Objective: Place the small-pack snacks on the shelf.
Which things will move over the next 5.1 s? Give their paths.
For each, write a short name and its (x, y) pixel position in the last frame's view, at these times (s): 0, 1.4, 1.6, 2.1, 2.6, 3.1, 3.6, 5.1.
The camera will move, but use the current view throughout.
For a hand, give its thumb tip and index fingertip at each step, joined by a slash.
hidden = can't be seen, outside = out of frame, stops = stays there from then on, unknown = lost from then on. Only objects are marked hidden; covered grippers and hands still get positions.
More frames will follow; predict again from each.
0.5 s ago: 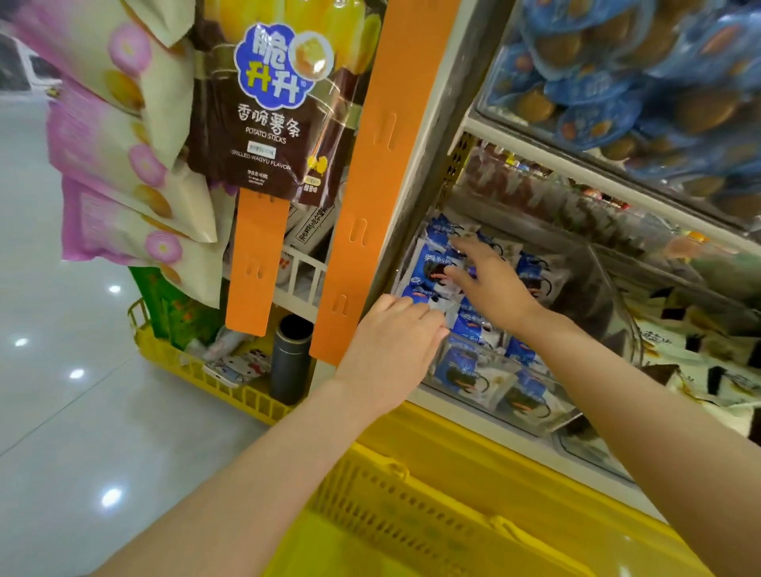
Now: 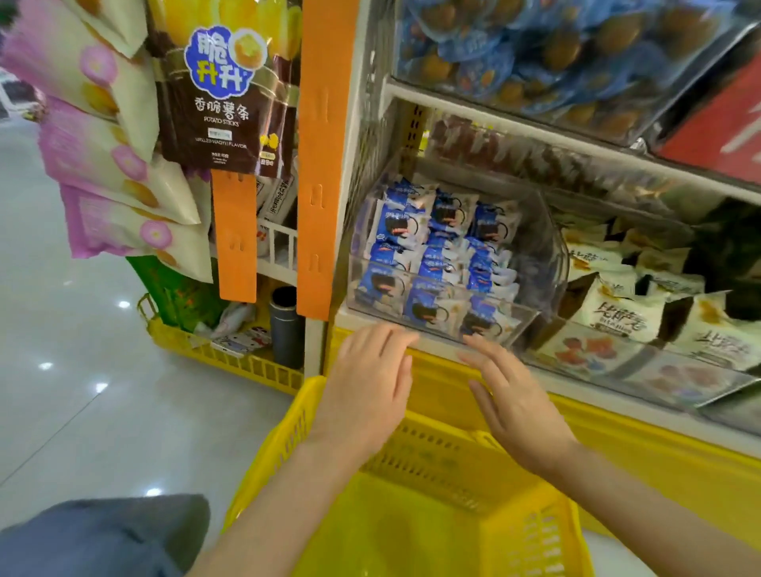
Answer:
blue and white mini Oreo pack: hidden outside (381, 546) (365, 539) (359, 535) (351, 533) (341, 519) (340, 300)
blue and white mini Oreo pack: hidden (419, 556) (399, 516) (380, 501) (372, 499) (361, 484) (352, 477) (349, 260)
blue and white mini Oreo pack: hidden outside outside outside outside (384, 489) (371, 490) (359, 284)
blue and white mini Oreo pack: hidden outside outside outside outside outside outside (387, 228)
left hand: (409, 351)/(417, 336) (372, 524)/(354, 475) (408, 568)/(394, 519) (386, 539)/(374, 508) (378, 533)/(369, 508) (352, 482)/(376, 500) (376, 497)/(370, 494) (367, 284)/(366, 276)
right hand: (462, 374)/(456, 359) outside/(417, 551) (383, 535)/(380, 523) outside outside (373, 517)/(387, 491) outside (382, 244)/(389, 226)

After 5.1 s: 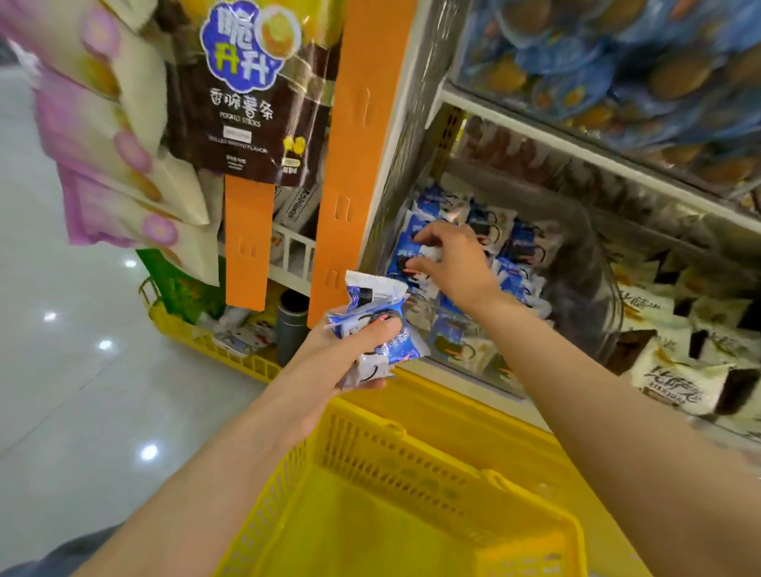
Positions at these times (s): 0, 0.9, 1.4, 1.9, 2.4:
blue and white mini Oreo pack: (360, 339) (416, 296) (426, 273) (446, 280) (439, 280)
blue and white mini Oreo pack: (375, 294) (435, 246) (456, 236) (494, 271) (485, 255)
blue and white mini Oreo pack: (390, 341) (533, 247) (501, 243) hidden hidden
blue and white mini Oreo pack: (416, 247) (453, 216) stops
left hand: (395, 332)/(390, 308) (439, 268)/(429, 261) (449, 253)/(437, 236) (470, 261)/(451, 249) (438, 274)/(437, 251)
right hand: (408, 262)/(417, 242) (528, 242)/(553, 236) (487, 239)/(507, 229) (487, 264)/(476, 272) (502, 250)/(508, 256)

